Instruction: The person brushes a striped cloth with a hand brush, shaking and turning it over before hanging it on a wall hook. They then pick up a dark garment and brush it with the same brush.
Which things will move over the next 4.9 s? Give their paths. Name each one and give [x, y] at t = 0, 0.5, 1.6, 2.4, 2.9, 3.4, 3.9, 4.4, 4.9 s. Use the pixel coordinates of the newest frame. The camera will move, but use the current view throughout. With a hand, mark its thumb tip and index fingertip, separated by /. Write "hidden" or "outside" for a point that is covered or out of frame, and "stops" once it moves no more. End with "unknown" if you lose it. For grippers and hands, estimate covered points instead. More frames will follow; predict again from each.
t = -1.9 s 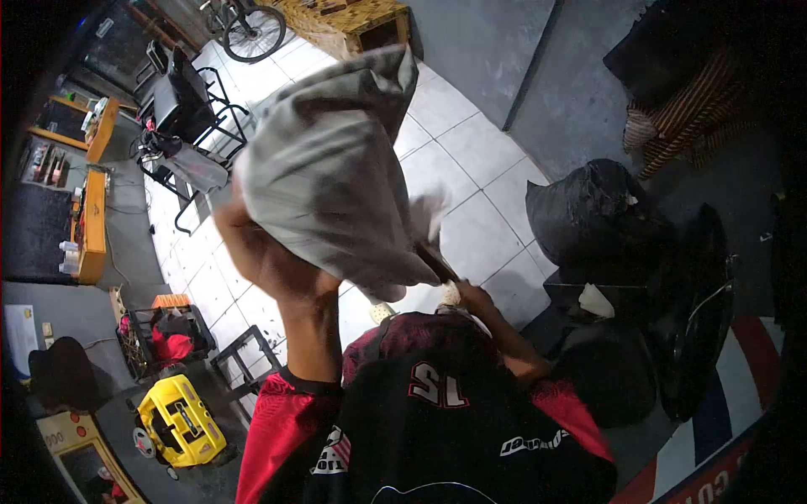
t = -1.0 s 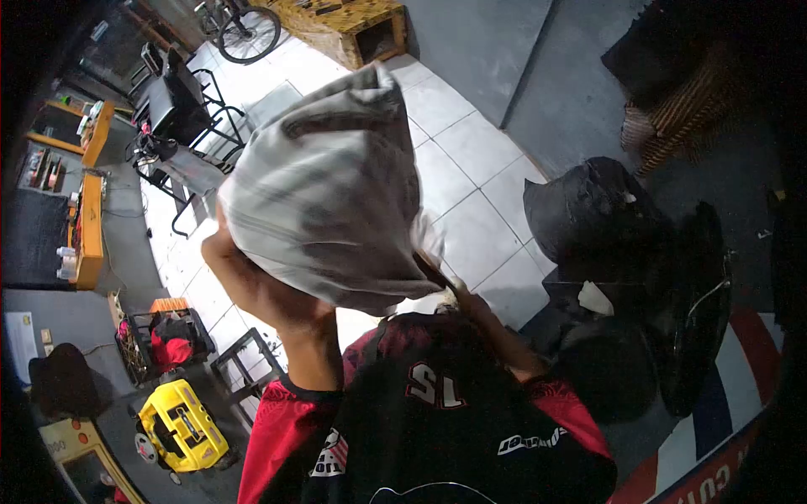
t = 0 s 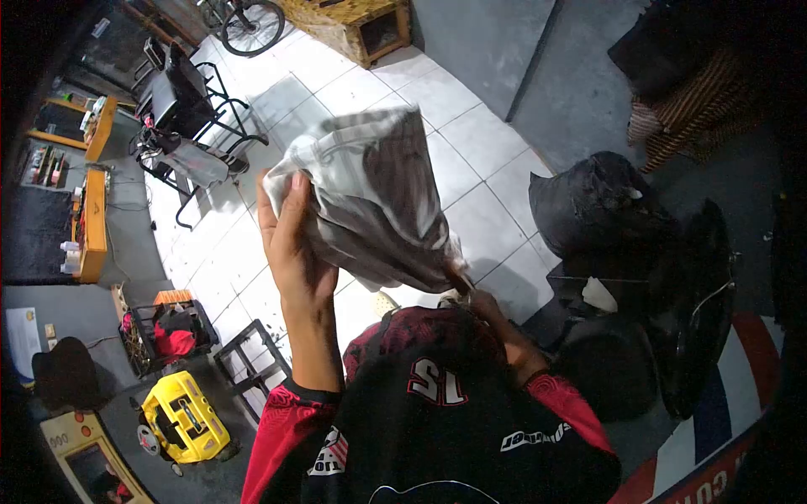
white striped cloth: [369, 199] [418, 250] [324, 295] [345, 313] [411, 288] [331, 315] [405, 275] [302, 247] [366, 189]
wooden hand brush: [455, 268] [425, 179] [405, 254] [402, 279] [422, 228] [463, 287] [361, 221] [462, 285] [442, 264]
left hand: [297, 184]/[281, 169] [384, 177]/[379, 178] [137, 251]/[194, 304] [143, 320]/[219, 353] [241, 393]/[304, 393] [106, 350]/[168, 377] [204, 241]/[290, 264] [123, 237]/[162, 221] [292, 154]/[207, 135]
right hand: [464, 291]/[468, 289] [455, 263]/[446, 263] [441, 277]/[447, 281] [440, 292]/[443, 293] [472, 250]/[472, 266] [481, 287]/[490, 288] [427, 282]/[419, 277] [476, 290]/[482, 297] [422, 280]/[424, 277]

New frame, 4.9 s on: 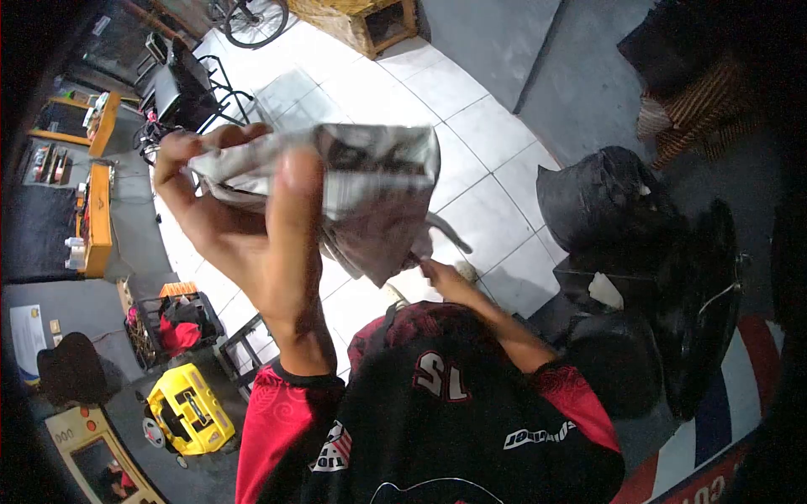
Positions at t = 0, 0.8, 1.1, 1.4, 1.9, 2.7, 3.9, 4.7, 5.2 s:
white striped cloth: [366, 189] [370, 201] [343, 235] [381, 222] [338, 237] [327, 215] [325, 235] [388, 222] [397, 259]
wooden hand brush: [448, 257] [395, 204] [465, 274] [444, 172] [465, 274] [403, 224] hidden [416, 164] [468, 173]
left hand: [286, 153]/[198, 135] [306, 143]/[292, 132] [213, 192]/[188, 198] [302, 174]/[240, 193] [191, 203]/[153, 220] [209, 224]/[192, 235] [191, 193]/[167, 203] [378, 233]/[368, 217] [365, 259]/[362, 243]
right hand: [428, 274]/[430, 271] [434, 260]/[433, 254] [468, 289]/[472, 285] [449, 251]/[444, 254] [470, 289]/[471, 285] [445, 244]/[443, 235] [466, 289]/[478, 292] [404, 259]/[421, 244] [425, 243]/[450, 252]

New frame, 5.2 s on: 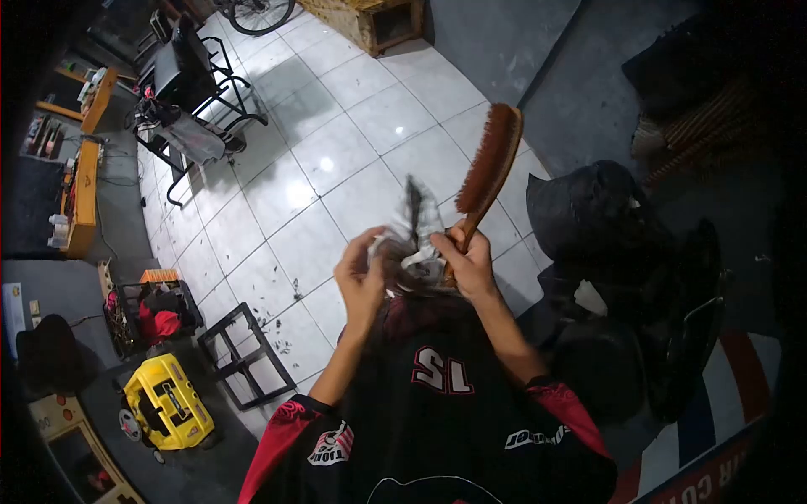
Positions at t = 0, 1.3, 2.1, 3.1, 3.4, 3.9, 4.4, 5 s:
white striped cloth: [411, 249] [377, 166] [397, 207] [402, 242] [372, 275] [398, 260] [422, 264] [412, 245]
wooden hand brush: [487, 170] [598, 75] [625, 186] [436, 274] [455, 214] [498, 143] [493, 166] [480, 179]
left hand: [378, 247]/[376, 231] [265, 180]/[241, 172] [295, 218]/[271, 196] [349, 299]/[351, 290] [297, 264]/[299, 245] [367, 287]/[361, 289] [392, 255]/[406, 250] [357, 231]/[356, 206]
right hand: [440, 236]/[463, 246] [517, 150]/[532, 138] [520, 207]/[529, 196] [472, 298]/[473, 287] [467, 286]/[463, 277] [439, 265]/[434, 238] [435, 278]/[433, 254] [472, 249]/[476, 257]

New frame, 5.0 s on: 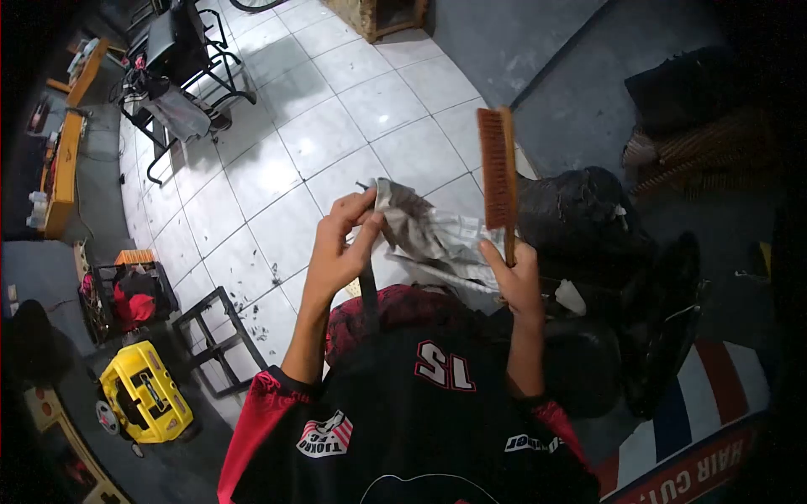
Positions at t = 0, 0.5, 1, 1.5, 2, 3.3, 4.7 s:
white striped cloth: [429, 237] [406, 219] [407, 210] [404, 245] [404, 260] [389, 259] [410, 248]
wooden hand brush: [499, 176] [473, 175] [513, 197] [526, 171] [469, 243] [457, 251] [563, 162]
left hand: [374, 218]/[374, 192] [356, 202]/[350, 147] [427, 231]/[365, 154] [319, 199]/[294, 175] [337, 303]/[327, 291] [299, 273]/[295, 263] [288, 183]/[269, 160]
right hand: [486, 244]/[488, 252] [473, 239]/[470, 248] [443, 269]/[451, 243] [508, 242]/[503, 235] [502, 280]/[501, 266] [499, 278]/[500, 272] [527, 270]/[522, 255]

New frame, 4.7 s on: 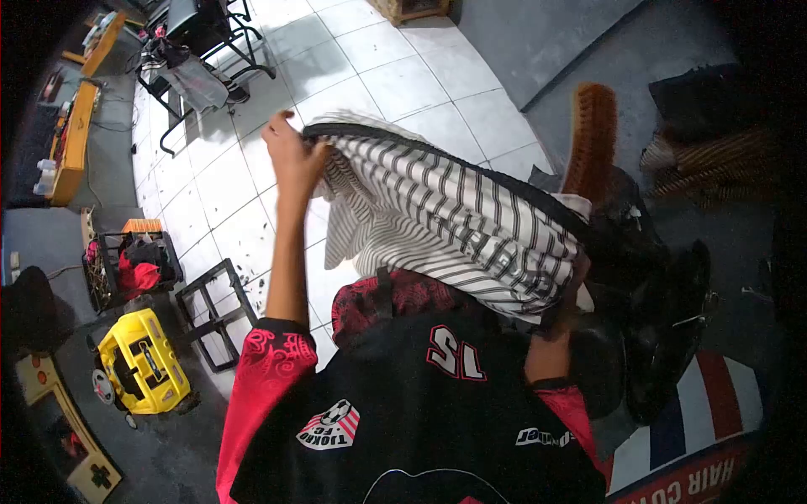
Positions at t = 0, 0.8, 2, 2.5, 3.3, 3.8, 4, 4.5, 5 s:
white striped cloth: [435, 220] [475, 235] [422, 236] [389, 241] [394, 249] [438, 216] [459, 221] [452, 220] [424, 237]
wooden hand brush: [590, 151] [581, 174] [508, 203] [497, 201] [455, 178] [575, 153] [605, 151] [566, 215] [507, 190]
left hand: [314, 144]/[297, 118] [410, 221]/[428, 216] [403, 208]/[432, 191] [357, 221]/[396, 205] [335, 224]/[371, 202] [329, 201]/[331, 175] [383, 230]/[384, 206] [427, 203]/[434, 187] [370, 208]/[366, 204]
right hand: [548, 256]/[543, 241] [563, 210]/[565, 198] [451, 230]/[453, 207] [431, 230]/[433, 223] [440, 214]/[440, 195] [543, 185]/[540, 184] [554, 197]/[560, 186] [509, 218]/[505, 208] [492, 224]/[490, 221]

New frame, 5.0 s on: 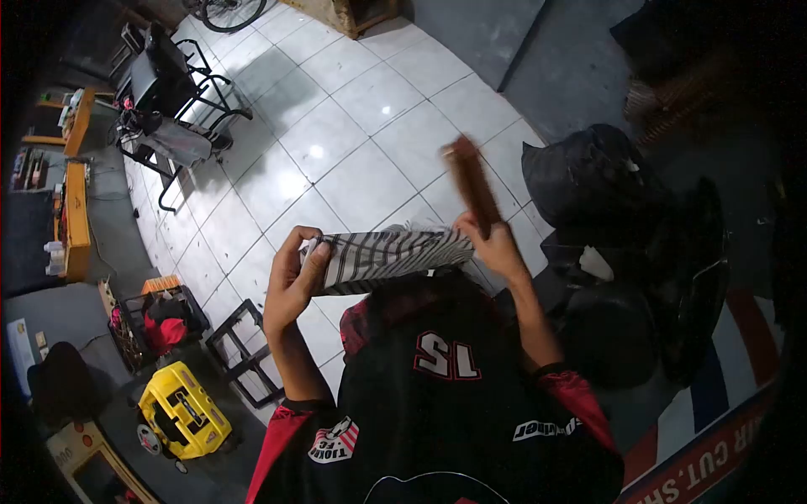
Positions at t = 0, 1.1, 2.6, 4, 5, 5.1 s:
white striped cloth: [391, 257] [416, 235] [393, 156] [410, 269] [414, 297] [413, 294]
wooden hand brush: [472, 186] [523, 179] [670, 145] [494, 254] [524, 278] [526, 272]
left hand: [326, 245]/[324, 242] [352, 261]/[353, 255] [259, 191]/[241, 162] [333, 315]/[333, 311] [342, 353]/[339, 341] [347, 350]/[342, 335]
right hand: [463, 225]/[463, 222] [518, 213]/[515, 199] [557, 152]/[564, 141] [506, 296]/[510, 288] [514, 313]/[520, 311] [515, 305]/[523, 308]

